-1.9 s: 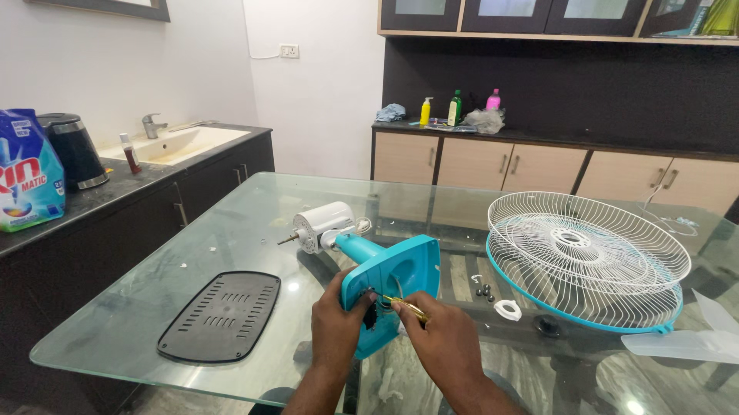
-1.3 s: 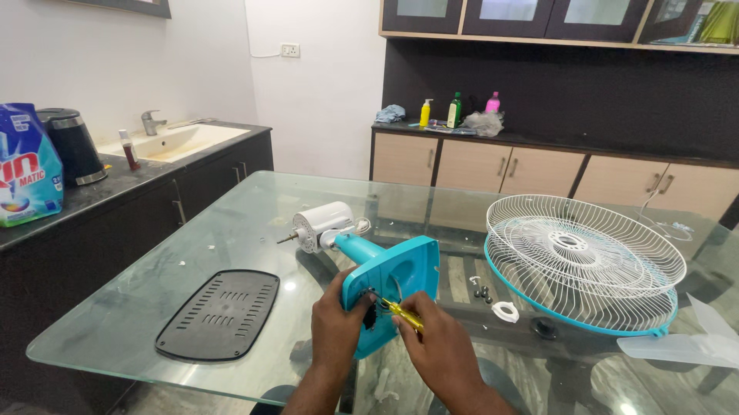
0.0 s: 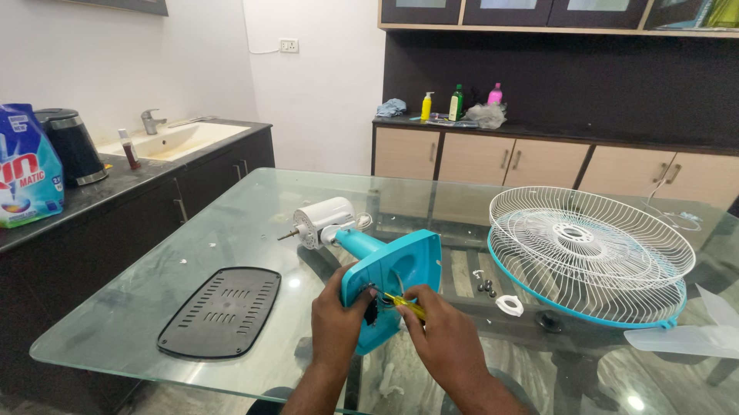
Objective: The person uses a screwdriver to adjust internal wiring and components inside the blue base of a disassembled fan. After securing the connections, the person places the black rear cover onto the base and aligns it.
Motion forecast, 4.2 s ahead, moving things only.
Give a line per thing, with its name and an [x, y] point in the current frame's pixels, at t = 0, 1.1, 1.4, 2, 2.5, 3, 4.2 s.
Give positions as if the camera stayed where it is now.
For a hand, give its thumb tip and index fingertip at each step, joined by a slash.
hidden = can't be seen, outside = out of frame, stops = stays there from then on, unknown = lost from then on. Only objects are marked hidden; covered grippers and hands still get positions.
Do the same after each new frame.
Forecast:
right hand: [402, 309]/[410, 297] [399, 307]/[405, 306] [402, 304]/[405, 313] [401, 311]/[406, 302] [400, 308]/[405, 301] [398, 311]/[407, 305] [397, 305]/[400, 305]

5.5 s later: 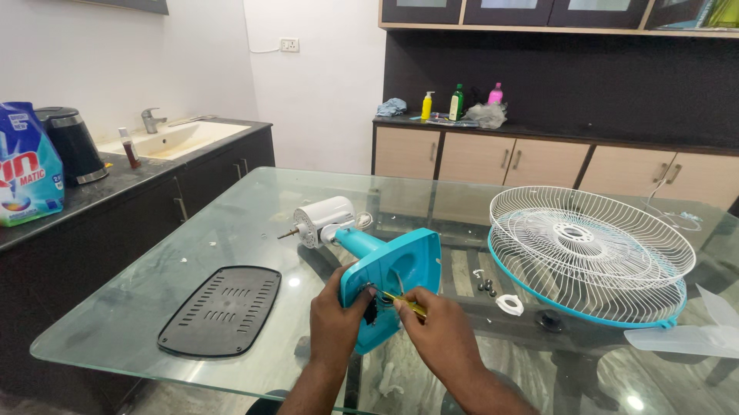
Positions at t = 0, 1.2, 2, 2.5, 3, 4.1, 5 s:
right hand: [398, 306]/[406, 306] [398, 299]/[403, 312] [396, 311]/[399, 298] [396, 306]/[399, 299] [396, 301]/[400, 305] [392, 302]/[395, 293] [393, 302]/[399, 303]

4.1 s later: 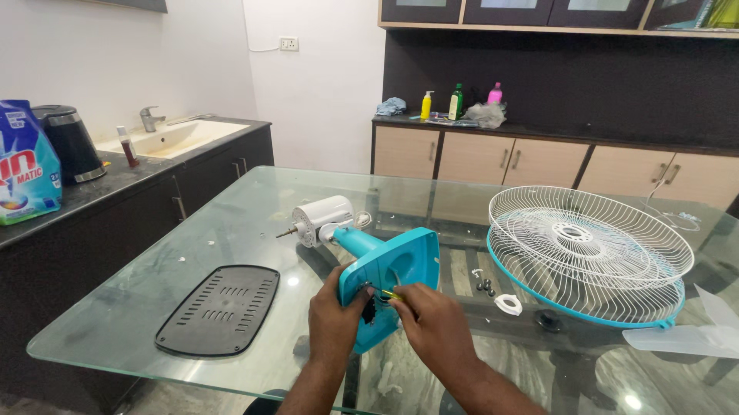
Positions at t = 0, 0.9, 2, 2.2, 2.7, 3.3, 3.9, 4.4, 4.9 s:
yellow-handled screwdriver: [393, 296] [397, 301] [432, 311] [433, 313] [431, 315] [420, 344] [409, 346] [407, 338] [436, 321]
white cylindrical capacitor: hidden hidden [390, 331] [390, 331] [390, 331] [390, 331] [387, 331] [394, 329] [409, 319]
left hand: [370, 288]/[358, 267] [373, 293]/[354, 266] [352, 293]/[343, 263] [345, 301]/[327, 264] [347, 319]/[336, 300] [347, 318]/[337, 303] [347, 317]/[337, 306] stops
right hand: [393, 303]/[395, 294] [393, 303]/[399, 304] [436, 322]/[434, 311] [436, 323]/[435, 311] [431, 324]/[434, 312] [411, 346]/[416, 340] [395, 350]/[406, 331] [399, 343]/[409, 324] [415, 325]/[419, 315]

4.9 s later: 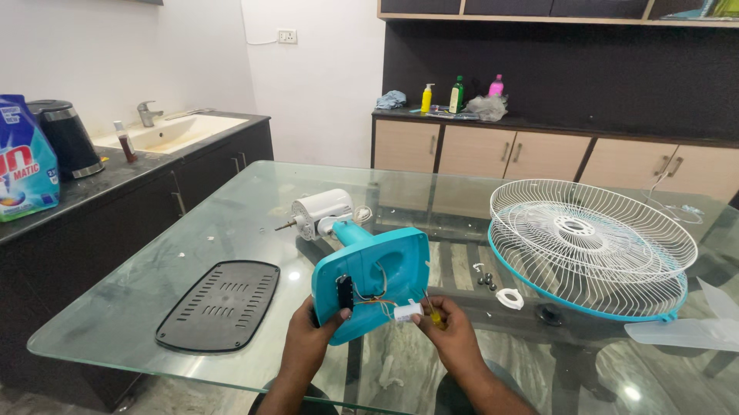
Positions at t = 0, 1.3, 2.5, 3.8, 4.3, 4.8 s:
yellow-handled screwdriver: [434, 312] [414, 266] [416, 265] [414, 266] [481, 297] [493, 307]
white cylindrical capacitor: [408, 311] [395, 272] stops
left hand: [348, 311]/[340, 299] [333, 305]/[299, 287] [369, 290]/[380, 267] [373, 274]/[376, 270] stops
right hand: [414, 317]/[418, 307] [392, 274]/[396, 260] [394, 273]/[398, 263] [390, 271]/[393, 260] [467, 296]/[472, 291] [488, 314]/[498, 308]

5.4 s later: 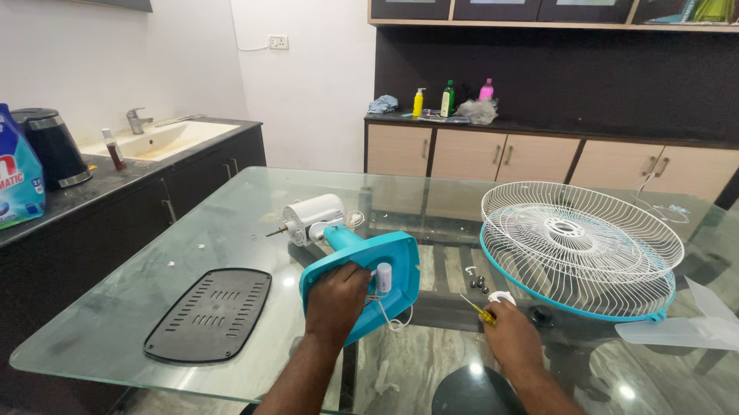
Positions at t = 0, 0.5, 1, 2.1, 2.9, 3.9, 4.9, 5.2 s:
yellow-handled screwdriver: [483, 314] [449, 311] [396, 278] [387, 272] [380, 269] [374, 281] [384, 272] [383, 272]
white cylindrical capacitor: [385, 277] [385, 277] [383, 276] hidden hidden hidden [376, 290] [376, 292]
left hand: [367, 279]/[367, 276] [367, 280]/[365, 277] [366, 281]/[365, 279] [363, 284]/[364, 281] [362, 284]/[365, 279] [354, 290]/[362, 279] [362, 288]/[370, 279] [362, 285]/[369, 276]
right hand: [482, 317]/[486, 314] [436, 319]/[440, 315] [383, 287]/[383, 282] [374, 282]/[376, 275] [373, 278]/[378, 269] [375, 287]/[375, 274] [376, 277]/[386, 268] [376, 280]/[384, 269]

